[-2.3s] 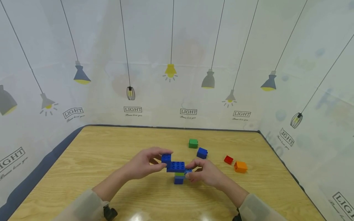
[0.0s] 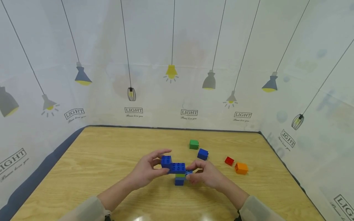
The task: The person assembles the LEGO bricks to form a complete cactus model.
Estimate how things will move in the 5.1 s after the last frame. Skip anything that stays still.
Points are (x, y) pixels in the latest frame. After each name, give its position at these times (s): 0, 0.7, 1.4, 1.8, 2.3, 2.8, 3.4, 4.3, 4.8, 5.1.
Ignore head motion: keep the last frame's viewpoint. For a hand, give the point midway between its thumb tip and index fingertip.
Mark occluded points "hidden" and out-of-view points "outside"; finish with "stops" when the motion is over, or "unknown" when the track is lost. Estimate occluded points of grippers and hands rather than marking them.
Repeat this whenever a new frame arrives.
left hand: (171, 158) (170, 160) (170, 159) (171, 160) (171, 160) (171, 160) (171, 160) (178, 159) (178, 160) (173, 154)

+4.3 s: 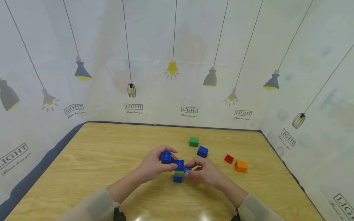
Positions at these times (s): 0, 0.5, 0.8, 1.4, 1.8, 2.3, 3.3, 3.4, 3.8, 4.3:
left hand: (178, 157) (178, 157) (172, 151) stops
right hand: (185, 167) (185, 167) (185, 167) (185, 166) (184, 164) (185, 162) (226, 151) (227, 153) (225, 155) (221, 150)

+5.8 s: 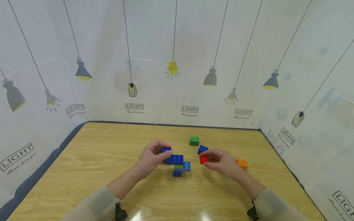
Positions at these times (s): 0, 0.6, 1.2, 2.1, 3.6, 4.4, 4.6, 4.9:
red LEGO piece: (204, 159) (191, 163) stops
right hand: (201, 157) (189, 160) (187, 160) (187, 161) (210, 153) (230, 155) (234, 160) (237, 162)

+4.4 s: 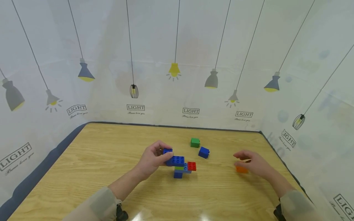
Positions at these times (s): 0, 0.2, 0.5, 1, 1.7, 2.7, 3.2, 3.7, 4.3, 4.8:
orange LEGO brick: (242, 169) (242, 166) (242, 166) (231, 164) (205, 160) (197, 162) stops
right hand: (231, 157) (235, 162) (238, 164) (227, 161) (202, 157) (195, 159) (195, 159) (195, 159) (202, 159) (209, 152)

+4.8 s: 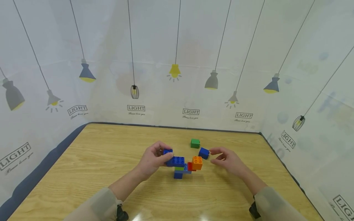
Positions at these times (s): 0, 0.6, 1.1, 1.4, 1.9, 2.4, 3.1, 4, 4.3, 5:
blue square LEGO brick: (204, 153) (204, 153) (205, 153) (207, 151) (206, 147) (204, 147) (202, 147) (186, 154) (183, 154) (181, 156)
right hand: (209, 153) (204, 150) (204, 151) (206, 149) (205, 145) (203, 143) (200, 143) (185, 151) (182, 152) (180, 151)

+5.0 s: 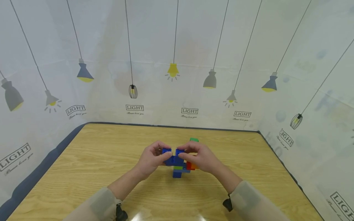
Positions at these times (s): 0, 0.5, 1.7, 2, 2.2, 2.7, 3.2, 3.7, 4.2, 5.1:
right hand: (179, 150) (179, 150) (180, 150) (189, 148) (197, 146) (208, 146) (207, 141) (203, 137) (197, 138) (198, 141)

